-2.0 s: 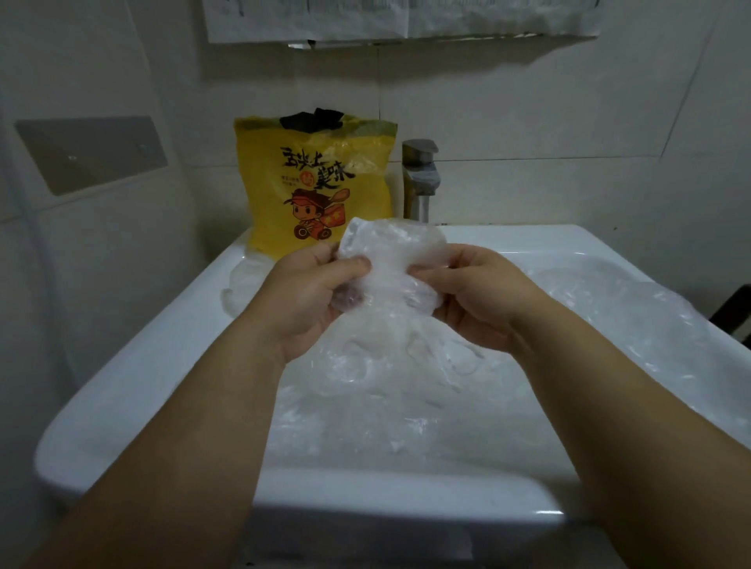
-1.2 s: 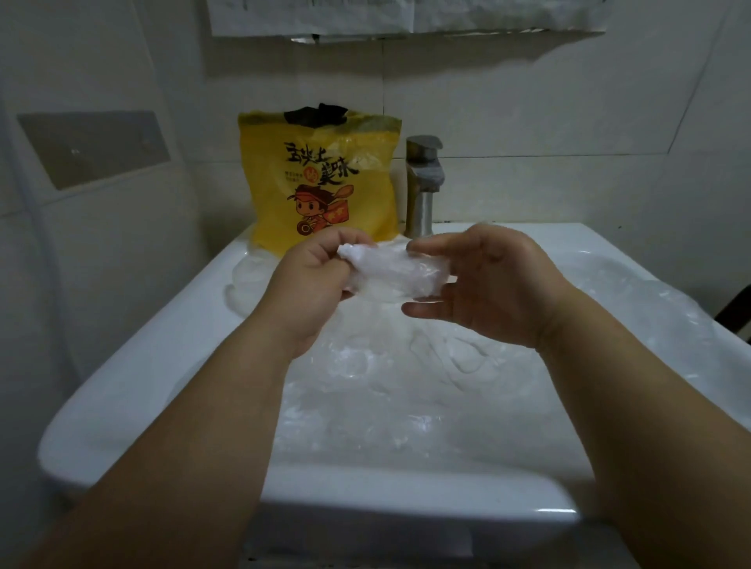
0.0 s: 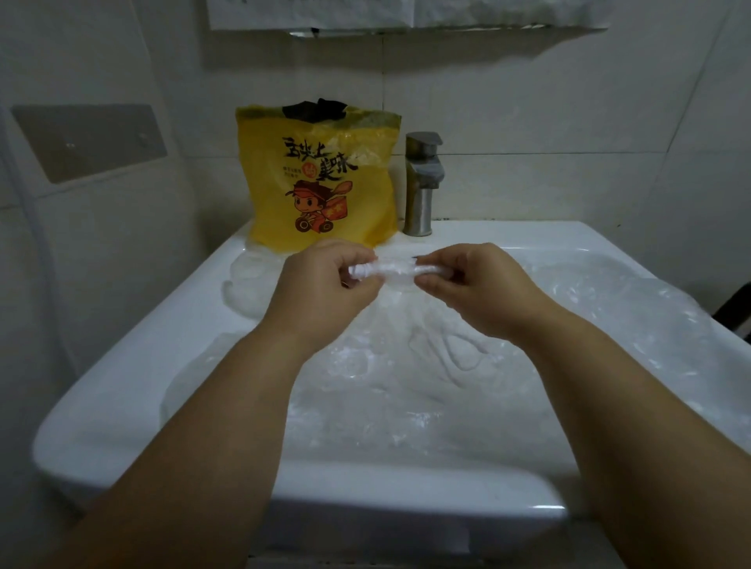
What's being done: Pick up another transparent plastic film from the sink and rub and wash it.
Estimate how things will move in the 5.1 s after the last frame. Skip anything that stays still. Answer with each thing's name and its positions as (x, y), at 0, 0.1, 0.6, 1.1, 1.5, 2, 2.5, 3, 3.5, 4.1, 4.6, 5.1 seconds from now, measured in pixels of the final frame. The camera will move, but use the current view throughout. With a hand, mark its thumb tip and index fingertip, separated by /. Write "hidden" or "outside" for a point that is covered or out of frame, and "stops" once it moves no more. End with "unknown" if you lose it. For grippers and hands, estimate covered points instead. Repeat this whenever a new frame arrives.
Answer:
transparent plastic film: (397, 270) (399, 262) (389, 247) (364, 256) (383, 266) (400, 257) (402, 269) (395, 281) (390, 278) (345, 244) (362, 266) (383, 259)
left hand: (382, 270)/(383, 253) (383, 259)/(384, 262) (366, 223)/(362, 229) (367, 221)/(395, 238) (371, 236)/(367, 262) (371, 256)/(389, 244) (381, 243)/(387, 267) (388, 277)/(391, 267) (383, 274)/(390, 264) (431, 249)/(432, 284) (355, 212)/(367, 250) (353, 232)/(363, 246)
right hand: (414, 268)/(409, 250) (416, 258)/(413, 257) (412, 254)/(404, 273) (378, 268)/(370, 290) (401, 267)/(392, 278) (427, 258)/(419, 250) (419, 261)/(414, 260) (414, 290)/(405, 293) (409, 290)/(407, 309) (385, 280)/(373, 296) (381, 282)/(381, 308) (412, 264)/(413, 284)

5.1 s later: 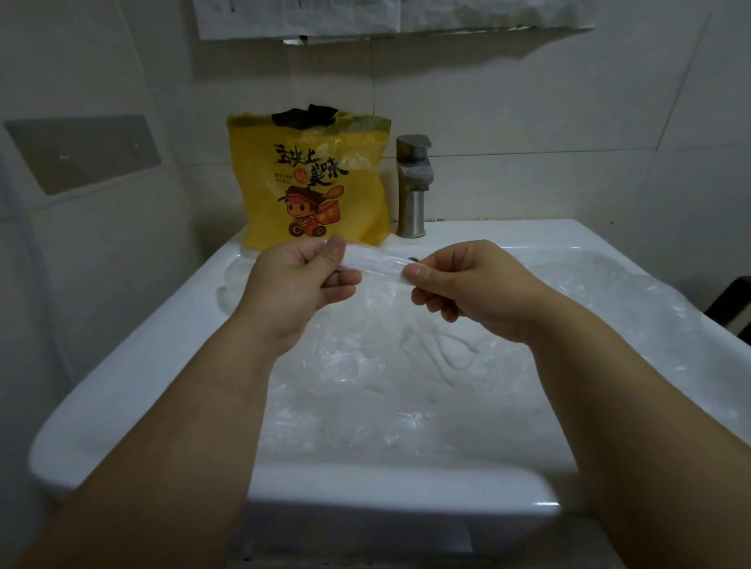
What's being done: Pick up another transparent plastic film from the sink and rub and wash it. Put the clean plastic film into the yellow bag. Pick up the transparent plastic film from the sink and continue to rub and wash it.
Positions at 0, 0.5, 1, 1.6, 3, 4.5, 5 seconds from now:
transparent plastic film: (373, 262) (366, 180) (301, 64) hidden hidden hidden hidden
transparent plastic film: hidden hidden hidden hidden (401, 239) (384, 274) (411, 272)
left hand: (343, 237)/(352, 250) (324, 164)/(326, 161) (269, 21)/(277, 25) (329, 72)/(338, 96) (365, 226)/(370, 236) (365, 249)/(376, 226) (379, 244)/(381, 256)
right hand: (401, 267)/(403, 286) (406, 178)/(395, 185) (356, 96)/(354, 99) (374, 158)/(370, 161) (428, 258)/(419, 246) (402, 282)/(406, 244) (461, 241)/(443, 233)

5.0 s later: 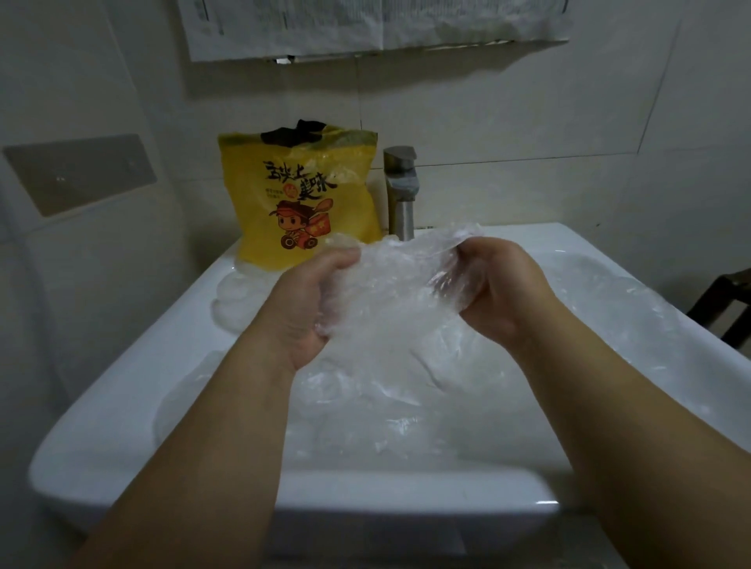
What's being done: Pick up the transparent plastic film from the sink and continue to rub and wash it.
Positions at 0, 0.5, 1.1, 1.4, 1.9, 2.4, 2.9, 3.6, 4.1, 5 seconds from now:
transparent plastic film: (397, 282) (394, 263) (415, 305) (416, 281) (383, 277) (393, 281) (403, 265) (375, 243) (360, 246) (359, 272)
left hand: (364, 255)/(365, 268) (335, 231)/(341, 210) (381, 246)/(391, 234) (407, 267)/(408, 290) (328, 242)/(340, 241) (349, 258)/(348, 235) (347, 247)/(348, 244) (322, 241)/(319, 226) (425, 282)/(424, 291) (339, 259)/(344, 255)
right hand: (445, 250)/(427, 243) (468, 221)/(458, 220) (438, 243)/(422, 258) (452, 214)/(422, 232) (456, 219)/(441, 235) (437, 262)/(443, 228) (464, 224)/(449, 229) (442, 243)/(430, 246) (382, 303)/(374, 306) (402, 293)/(401, 212)

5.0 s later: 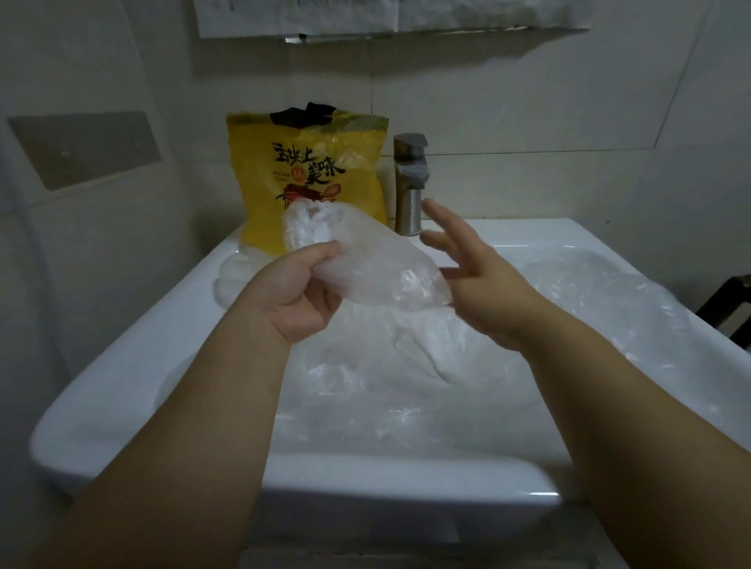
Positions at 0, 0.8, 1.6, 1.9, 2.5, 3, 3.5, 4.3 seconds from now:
transparent plastic film: (366, 258) (405, 281) (387, 273) (396, 256) (414, 275) (413, 286) (417, 286) (402, 275)
left hand: (346, 244)/(351, 240) (409, 299)/(430, 273) (372, 238)/(382, 241) (371, 242)/(382, 235) (386, 268)/(404, 256) (370, 238)/(399, 284) (404, 299)/(413, 277) (378, 280)/(391, 261)
right hand: (410, 281)/(412, 198) (396, 253)/(417, 272) (392, 249)/(412, 234) (407, 263)/(395, 254) (435, 269)/(431, 263) (443, 230)/(436, 272) (420, 237)/(407, 267) (423, 276)/(416, 241)

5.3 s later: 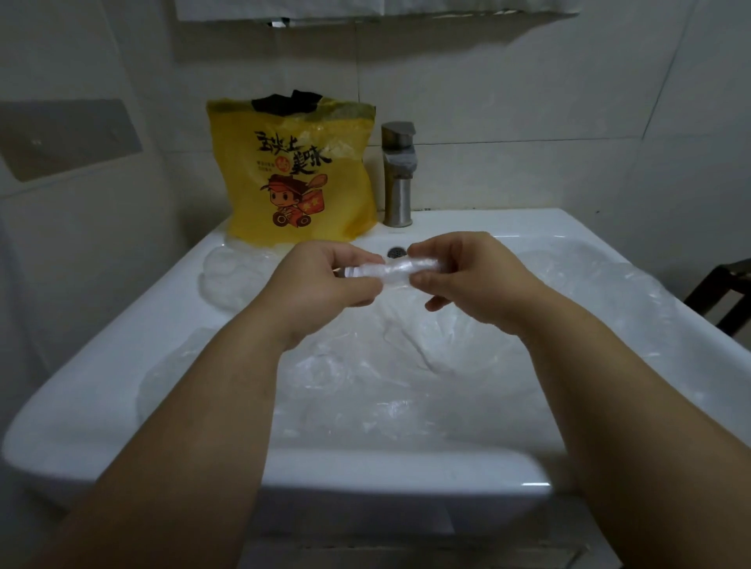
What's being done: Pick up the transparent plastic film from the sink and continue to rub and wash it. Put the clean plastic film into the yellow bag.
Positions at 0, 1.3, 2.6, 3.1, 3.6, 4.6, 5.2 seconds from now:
transparent plastic film: (393, 271) (365, 251) (400, 254) (387, 239) (350, 250) (334, 120) (286, 73)
left hand: (379, 284)/(391, 266) (349, 210)/(375, 239) (378, 235)/(384, 245) (370, 235)/(369, 231) (366, 216)/(403, 244) (286, 105)/(295, 105) (269, 31)/(270, 35)
right hand: (409, 272)/(402, 243) (386, 265)/(376, 284) (415, 240)/(410, 249) (413, 258)/(407, 259) (377, 271)/(370, 279) (373, 122)/(364, 123) (342, 77)/(338, 84)

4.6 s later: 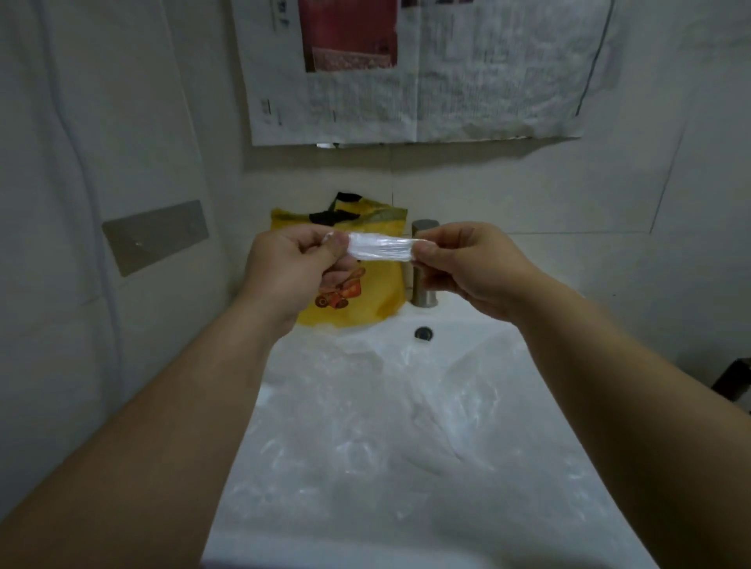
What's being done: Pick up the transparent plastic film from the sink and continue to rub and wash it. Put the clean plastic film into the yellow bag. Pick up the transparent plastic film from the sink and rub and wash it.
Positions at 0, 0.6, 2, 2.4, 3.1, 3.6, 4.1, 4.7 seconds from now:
transparent plastic film: (379, 246) (336, 191) hidden hidden hidden hidden hidden hidden
transparent plastic film: hidden hidden (424, 351) (412, 362) (406, 350) (425, 344) (411, 347) (413, 351)
left hand: (342, 234)/(350, 238) (326, 164)/(326, 165) (429, 328)/(404, 313) (399, 335)/(406, 343) (415, 332)/(410, 331) (398, 330)/(396, 333) (344, 320)/(361, 324) (354, 317)/(365, 317)
right hand: (410, 247)/(402, 249) (382, 200)/(379, 205) (430, 337)/(414, 333) (417, 356)/(422, 338) (390, 377)/(409, 314) (422, 336)/(451, 294) (440, 327)/(443, 298) (454, 327)/(453, 293)

